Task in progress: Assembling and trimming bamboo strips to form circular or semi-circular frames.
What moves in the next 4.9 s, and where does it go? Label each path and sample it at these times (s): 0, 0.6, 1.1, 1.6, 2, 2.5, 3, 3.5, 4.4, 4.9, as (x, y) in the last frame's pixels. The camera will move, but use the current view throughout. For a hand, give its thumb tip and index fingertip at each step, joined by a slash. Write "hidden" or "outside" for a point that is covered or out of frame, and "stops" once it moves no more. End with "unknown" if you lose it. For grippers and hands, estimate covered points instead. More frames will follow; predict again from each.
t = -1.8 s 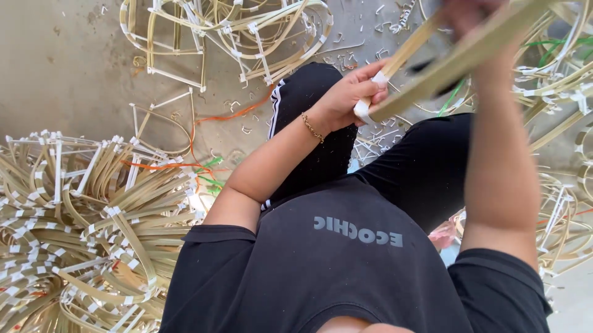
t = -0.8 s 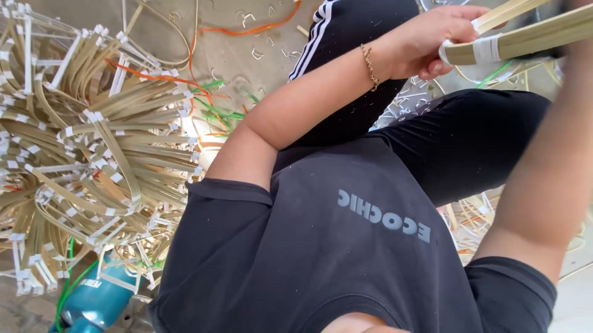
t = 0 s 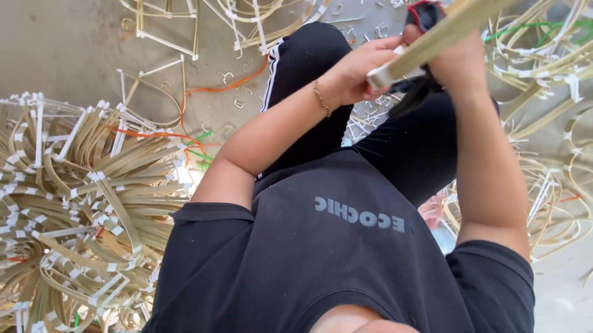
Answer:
U-shaped bamboo frame with white bindings: (435, 39) (491, 24) (484, 40) (455, 45) (432, 77) (477, 66) (462, 50) (472, 43) (422, 79) (386, 72)
dark gray cloth with red trim: (422, 60) outside (529, 26) (421, 66) (429, 93) (437, 66) (429, 69) (422, 72) (422, 33) (423, 67)
left hand: (399, 62)/(418, 46) (392, 76)/(412, 57) (385, 80)/(408, 65) (386, 66)/(402, 51) (376, 38)/(383, 7) (390, 67)/(408, 45) (390, 79)/(413, 53) (397, 78)/(418, 55) (390, 60)/(405, 37) (389, 57)/(403, 46)
right hand: (435, 34)/(454, 26) outside outside (429, 17)/(433, 16) (441, 50)/(424, 44) (432, 48)/(427, 49) (483, 13)/(495, 13) (438, 32)/(448, 18) (414, 30)/(425, 23) (424, 34)/(425, 21)

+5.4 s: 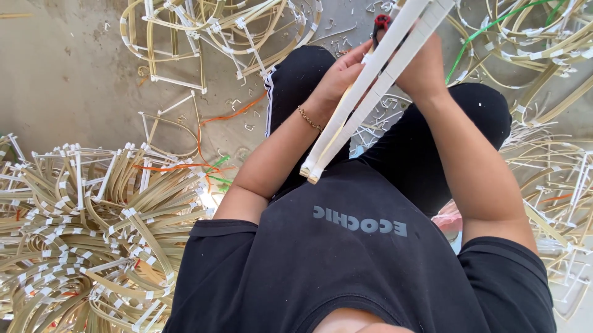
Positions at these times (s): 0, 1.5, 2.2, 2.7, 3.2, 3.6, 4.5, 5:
U-shaped bamboo frame with white bindings: (371, 88) (406, 104) (440, 102) (424, 100) (225, 37) (213, 1) stops
dark gray cloth with red trim: (382, 32) (395, 139) (416, 130) (410, 102) (527, 149) (476, 196) hidden hidden
U-shaped bamboo frame with white bindings: hidden hidden hidden hidden hidden hidden (560, 14) (481, 148)
left hand: (371, 65)/(384, 42) (318, 31)/(323, 6) (373, 157)/(379, 105) (358, 118)/(386, 91) (157, 19)/(169, 20) (356, 10)/outside (394, 71)/(391, 55) (438, 89)/(441, 13)
right hand: (380, 46)/(387, 35) (389, 144)/(392, 128) (422, 95)/(416, 77) (415, 103)/(411, 84) (523, 140)/(538, 137) (484, 172)/(501, 168) (548, 48)/(553, 41) outside/(572, 169)

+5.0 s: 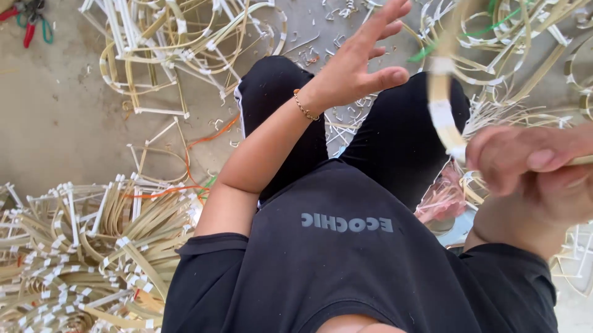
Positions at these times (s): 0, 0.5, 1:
U-shaped bamboo frame with white bindings: (454, 130) (378, 128) (377, 118)
left hand: (405, 77)/(397, 1) (346, 49)/(363, 29) (311, 32)/(318, 12)
right hand: outside/(543, 138) (447, 148)/(418, 135) (426, 116)/(429, 82)

